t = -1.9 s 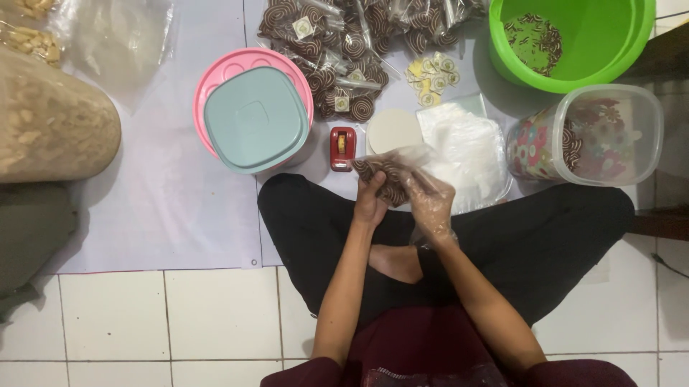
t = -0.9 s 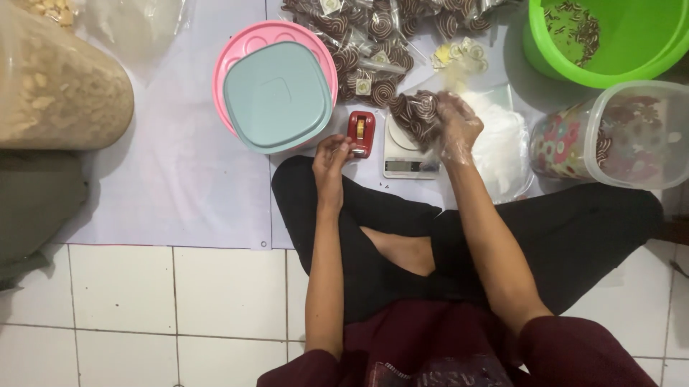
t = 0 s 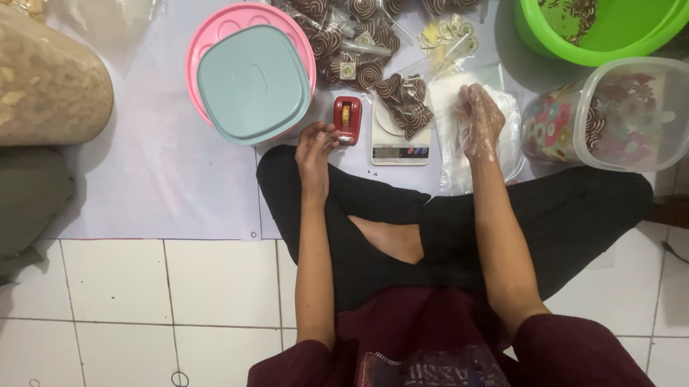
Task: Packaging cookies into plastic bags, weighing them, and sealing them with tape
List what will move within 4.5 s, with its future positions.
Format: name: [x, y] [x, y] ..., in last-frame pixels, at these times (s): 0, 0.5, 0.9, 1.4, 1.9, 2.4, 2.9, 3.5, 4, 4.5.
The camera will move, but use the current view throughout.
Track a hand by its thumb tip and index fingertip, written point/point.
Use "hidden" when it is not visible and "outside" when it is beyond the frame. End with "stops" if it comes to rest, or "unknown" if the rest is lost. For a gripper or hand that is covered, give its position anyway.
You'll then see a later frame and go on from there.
clear bag of spiral cookies: [406, 102] [406, 102] [406, 102] [395, 82] [386, 142] [407, 170] [427, 200] [431, 200] [436, 206] [434, 205]
left hand: [323, 134]/[322, 123] [323, 135]/[323, 123] [323, 135]/[323, 123] [345, 130]/[362, 119] [370, 144]/[370, 123] [404, 187]/[398, 146] [409, 194]/[402, 184] [415, 192]/[422, 189] [406, 195]/[423, 170] [396, 198]/[420, 192]
right hand: [471, 88]/[476, 85] [467, 91]/[474, 88] [465, 93]/[473, 90] [412, 107]/[420, 98] [405, 152]/[419, 133] [440, 176]/[448, 172] [465, 193]/[467, 196] [474, 194]/[477, 186] [499, 191]/[487, 179] [500, 210]/[497, 197]

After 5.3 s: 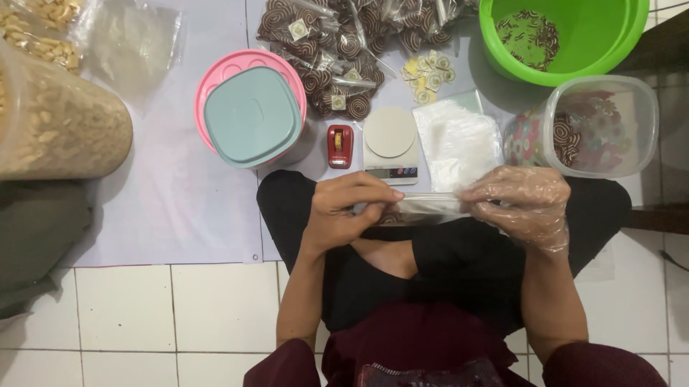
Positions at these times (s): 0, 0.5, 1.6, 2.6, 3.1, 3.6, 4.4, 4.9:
clear bag of spiral cookies: [420, 210] [423, 208] [409, 219] [406, 203] [391, 210] [384, 202] [378, 205] [377, 217]
small square paper label: hidden hidden hidden hidden hidden hidden [444, 92] [392, 189]
left hand: [385, 198]/[397, 198] [413, 219]/[400, 212] [415, 203]/[414, 192] [395, 155]/[400, 140] [393, 171]/[388, 167] [371, 177]/[379, 177] [374, 188]/[370, 185] [387, 205]/[378, 186]
right hand: [459, 205]/[466, 196] [450, 208]/[473, 198] [439, 206]/[423, 190] [414, 166]/[410, 158] [407, 189]/[398, 144] [462, 81]/[453, 83] [447, 92]/[451, 88] [397, 189]/[393, 185]

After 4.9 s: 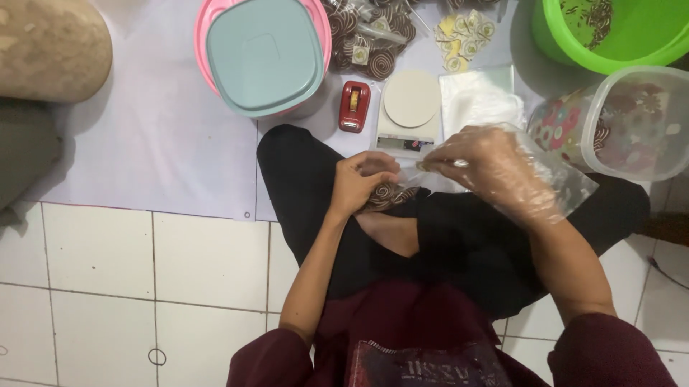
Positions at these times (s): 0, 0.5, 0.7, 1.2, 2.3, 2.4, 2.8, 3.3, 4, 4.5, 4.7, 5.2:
small square paper label: [422, 166] hidden hidden hidden [405, 192] [405, 192] [402, 197] [403, 193] [410, 187] [410, 188] [409, 188] hidden
left hand: [406, 180]/[398, 158] [405, 187]/[399, 162] [406, 182]/[399, 156] [408, 179]/[401, 154] [386, 152]/[401, 153] [384, 150]/[399, 152] [384, 147]/[394, 136] [370, 151]/[385, 153] [403, 160]/[398, 140] [405, 177]/[397, 137] [405, 169]/[404, 156] [406, 165]/[405, 153]
right hand: [428, 166]/[424, 161] [389, 178]/[400, 182] [388, 180]/[392, 177] [384, 188]/[383, 182] [421, 161]/[418, 155] [423, 156]/[419, 154] [422, 152]/[418, 139] [437, 159]/[425, 155] [413, 156]/[412, 148] [408, 167]/[407, 161] [411, 168]/[408, 163] [415, 162]/[409, 155]

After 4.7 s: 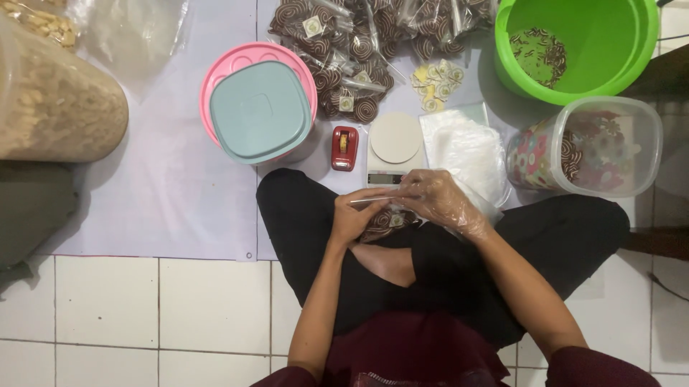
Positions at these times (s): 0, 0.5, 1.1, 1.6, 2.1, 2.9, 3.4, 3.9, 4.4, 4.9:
clear bag of spiral cookies: [390, 217] [387, 220] [382, 215] [387, 214] [394, 241] [395, 240] [393, 245] [395, 236] [402, 243] [403, 235]
small square paper label: [396, 220] hidden hidden hidden [402, 252] [399, 252] [401, 257] [406, 245] [411, 251] [414, 242]
left hand: [392, 203]/[390, 191] [392, 199]/[390, 189] [387, 194]/[386, 185] [393, 199]/[391, 185] [394, 205]/[407, 204] [396, 201]/[397, 200] [402, 209]/[409, 207] [403, 200]/[403, 207] [410, 208]/[412, 213] [402, 207]/[406, 201]
right hand: [395, 201]/[392, 197] [400, 196]/[394, 190] [391, 205]/[386, 197] [395, 194]/[396, 183] [406, 202]/[403, 204] [412, 213]/[399, 202] [411, 209]/[409, 202] [413, 216]/[410, 210] [414, 215]/[412, 206] [418, 215]/[408, 210]

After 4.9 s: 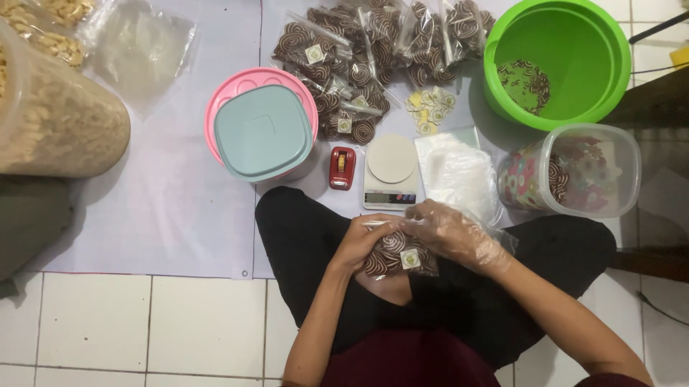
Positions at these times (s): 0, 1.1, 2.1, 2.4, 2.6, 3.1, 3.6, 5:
clear bag of spiral cookies: [399, 252] [392, 231] [393, 223] [396, 227] [400, 234] [402, 235] [366, 226] [368, 221]
left hand: [398, 224]/[403, 218] [383, 209]/[389, 204] [395, 231]/[390, 205] [393, 217]/[397, 212] [396, 220]/[397, 215] [361, 190]/[350, 178] [338, 173]/[338, 180] [344, 192]/[342, 196]
right hand: [414, 232]/[404, 227] [406, 210]/[402, 204] [409, 213]/[406, 209] [400, 216]/[401, 209] [403, 221]/[402, 211] [396, 215]/[393, 210] [360, 207]/[355, 203] [363, 197]/[358, 193]

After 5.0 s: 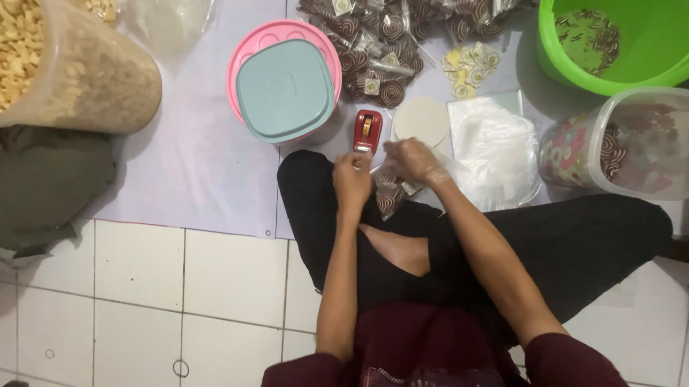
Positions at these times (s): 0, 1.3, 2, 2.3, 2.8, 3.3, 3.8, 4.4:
clear bag of spiral cookies: [392, 190] [427, 189] [434, 184] [436, 185] [435, 172] [436, 163] [432, 169] [421, 198]
left hand: [369, 159]/[367, 163] [416, 170]/[417, 166] [429, 162]/[420, 151] [427, 162]/[431, 159] [426, 160]/[427, 151] [423, 156]/[424, 152] [429, 163]/[424, 159] [428, 173]/[425, 161]
right hand: [388, 165]/[383, 160] [418, 172]/[416, 164] [426, 166]/[425, 159] [427, 166]/[427, 158] [433, 160]/[435, 153] [437, 152]/[437, 138] [433, 154]/[434, 153] [430, 154]/[425, 160]

